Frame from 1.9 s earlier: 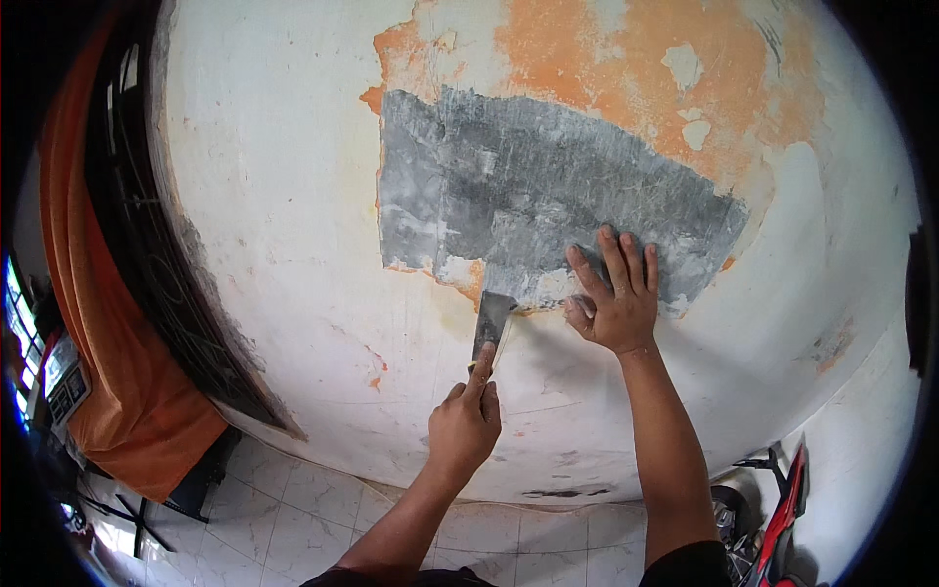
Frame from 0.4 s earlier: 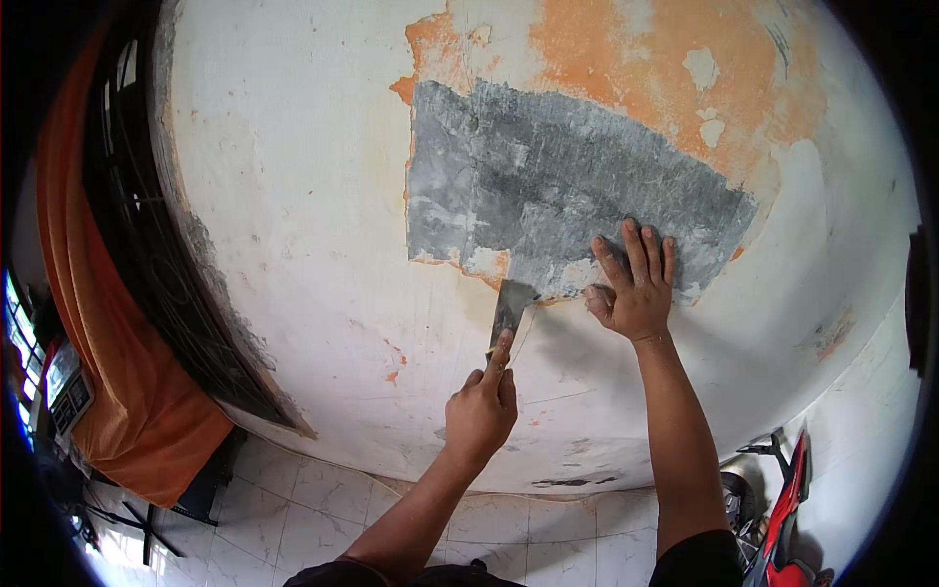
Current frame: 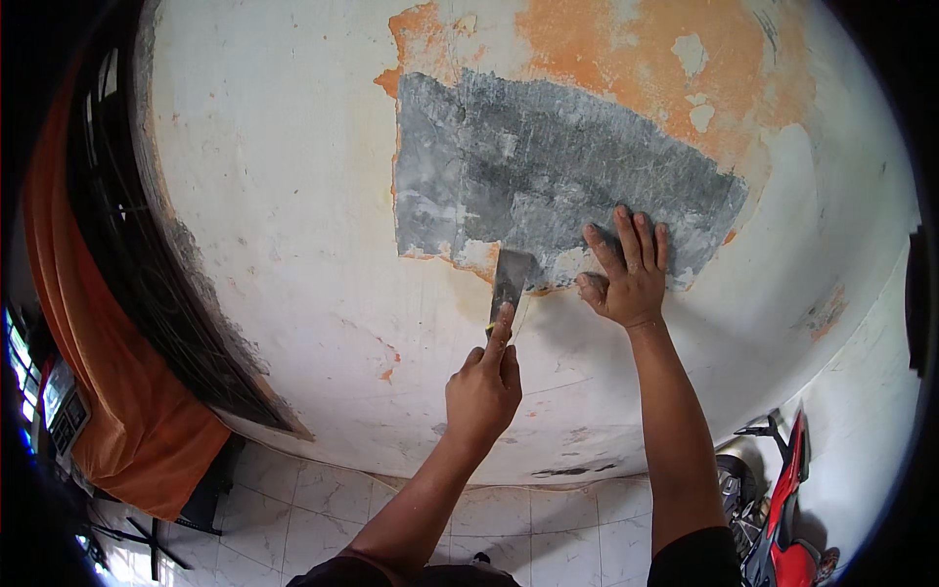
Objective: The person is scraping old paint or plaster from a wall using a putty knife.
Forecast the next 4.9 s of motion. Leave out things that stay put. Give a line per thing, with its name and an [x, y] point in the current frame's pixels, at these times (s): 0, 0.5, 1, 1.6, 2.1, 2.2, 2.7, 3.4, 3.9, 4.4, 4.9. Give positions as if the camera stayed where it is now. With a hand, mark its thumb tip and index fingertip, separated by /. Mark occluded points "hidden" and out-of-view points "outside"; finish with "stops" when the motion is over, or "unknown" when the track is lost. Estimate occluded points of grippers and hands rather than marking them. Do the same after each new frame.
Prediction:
metal putty knife with black and yellow handle: [505, 308] [488, 335] [493, 320] [498, 302] [494, 313] [487, 323] [492, 308] [513, 308] [497, 322] [504, 292] [495, 325]
left hand: [508, 355]/[502, 308] [496, 374]/[489, 328] [500, 357]/[493, 312] [500, 354]/[495, 306] [501, 355]/[495, 308] [494, 364]/[489, 319] [497, 354]/[489, 308] [475, 290]/[472, 253] [443, 245]/[456, 199] stops
right hand: [582, 272]/[584, 230] [577, 274]/[577, 232] [576, 272]/[578, 230] [569, 276]/[578, 231] [552, 290]/[573, 240] [533, 299]/[552, 250] [506, 319]/[515, 278] [494, 357]/[517, 302] [481, 363]/[501, 313] [483, 342]/[503, 291] [483, 367]/[496, 320]

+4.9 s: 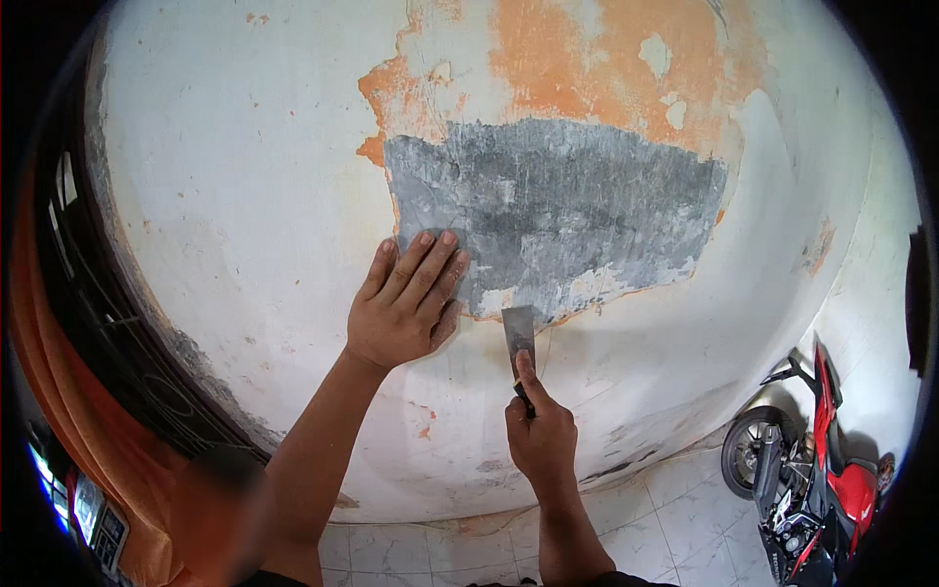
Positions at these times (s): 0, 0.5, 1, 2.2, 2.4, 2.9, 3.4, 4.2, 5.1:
metal putty knife with black and yellow handle: [522, 358] [521, 339] [519, 346] [515, 353] [513, 328] [509, 362] [503, 343] stops
right hand: [521, 401]/[523, 353] [514, 387]/[521, 335] [514, 398]/[520, 346] [512, 399]/[515, 348] [506, 381]/[514, 325] [500, 404]/[508, 352] [497, 395]/[504, 341] [500, 403]/[506, 350] [495, 397]/[499, 342]

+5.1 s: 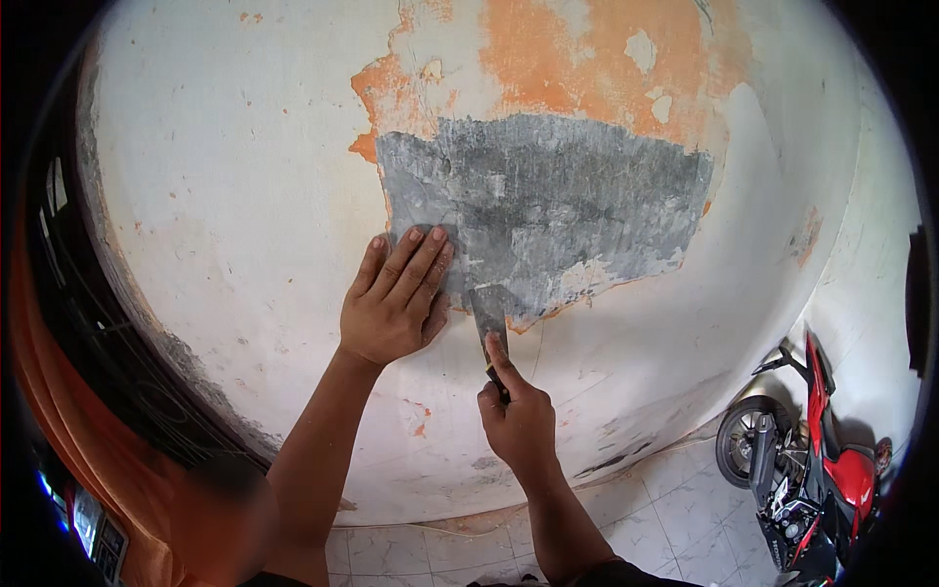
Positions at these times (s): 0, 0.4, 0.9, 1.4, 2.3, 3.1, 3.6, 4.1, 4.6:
metal putty knife with black and yellow handle: [494, 340] [495, 349] [487, 362] [481, 362] [469, 370] [460, 365] [455, 370] [453, 377] [446, 337]
left hand: [439, 292]/[444, 247] [437, 291]/[443, 246] [421, 279]/[423, 232] [416, 277]/[421, 233] [413, 282]/[423, 236] [395, 292]/[401, 251] [394, 296]/[407, 255] stops
right hand: [489, 393]/[492, 339] [487, 392]/[493, 337] [485, 407]/[488, 356] [478, 400]/[477, 349] [466, 415]/[464, 367] [454, 401]/[454, 350] [450, 410]/[451, 360] [450, 415]/[450, 366] [444, 388]/[445, 332]

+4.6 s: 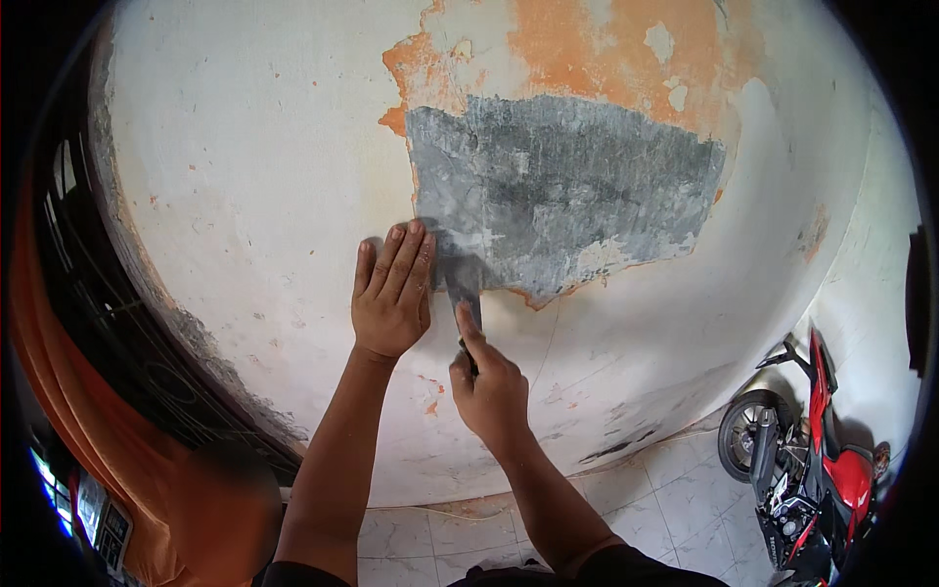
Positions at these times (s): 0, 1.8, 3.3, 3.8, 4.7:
metal putty knife with black and yellow handle: [468, 313] [467, 350] [458, 335] [454, 354] [451, 321]
left hand: [419, 275]/[431, 237] [487, 393]/[465, 352] [478, 384]/[456, 341] [475, 389]/[451, 348] [471, 374]/[448, 328]
right hand: [465, 363]/[468, 307] [509, 208]/[482, 160] [511, 213]/[484, 165] unknown

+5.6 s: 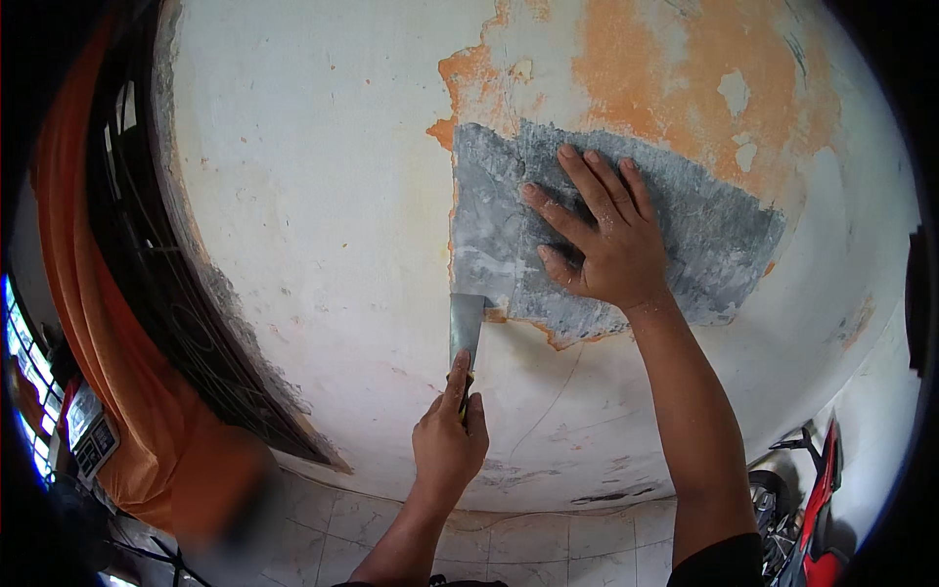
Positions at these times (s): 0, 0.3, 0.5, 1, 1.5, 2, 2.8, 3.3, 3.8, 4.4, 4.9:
metal putty knife with black and yellow handle: [462, 352] [461, 336] [462, 320] [463, 294] [462, 314] [459, 286] [461, 243] [456, 213] [457, 226] [453, 331] [456, 328]
left hand: [474, 395]/[459, 345] [473, 383]/[456, 330] [473, 373]/[457, 319] [471, 353]/[458, 294] [472, 362]/[457, 305] [471, 341]/[457, 280] [474, 309]/[457, 242] [466, 280]/[450, 211] [467, 301]/[450, 234] [466, 372]/[450, 316] [469, 368]/[451, 313]

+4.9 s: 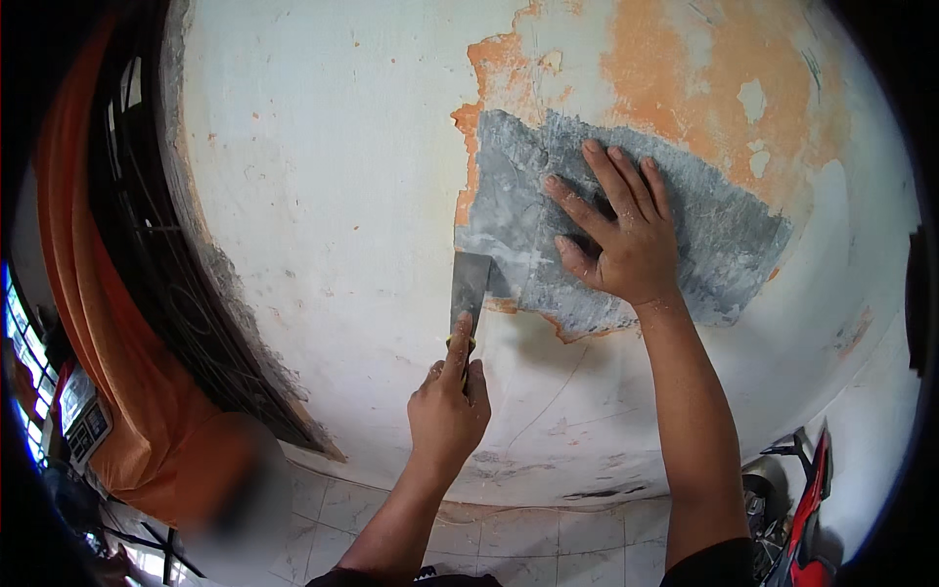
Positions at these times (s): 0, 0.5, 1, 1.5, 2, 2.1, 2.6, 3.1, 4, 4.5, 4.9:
metal putty knife with black and yellow handle: [464, 317] [465, 261] [469, 207] [459, 277] [458, 293] [465, 245] [463, 318] [459, 333] [461, 318] [460, 304] [470, 265]
left hand: [475, 358]/[460, 301] [479, 318]/[462, 252] [480, 277]/[463, 207] [465, 338]/[452, 278] [463, 349]/[450, 292] [472, 314]/[457, 249] [472, 368]/[457, 315] [470, 375]/[455, 326] [472, 367]/[459, 314] [465, 352]/[456, 300] [477, 320]/[467, 264]

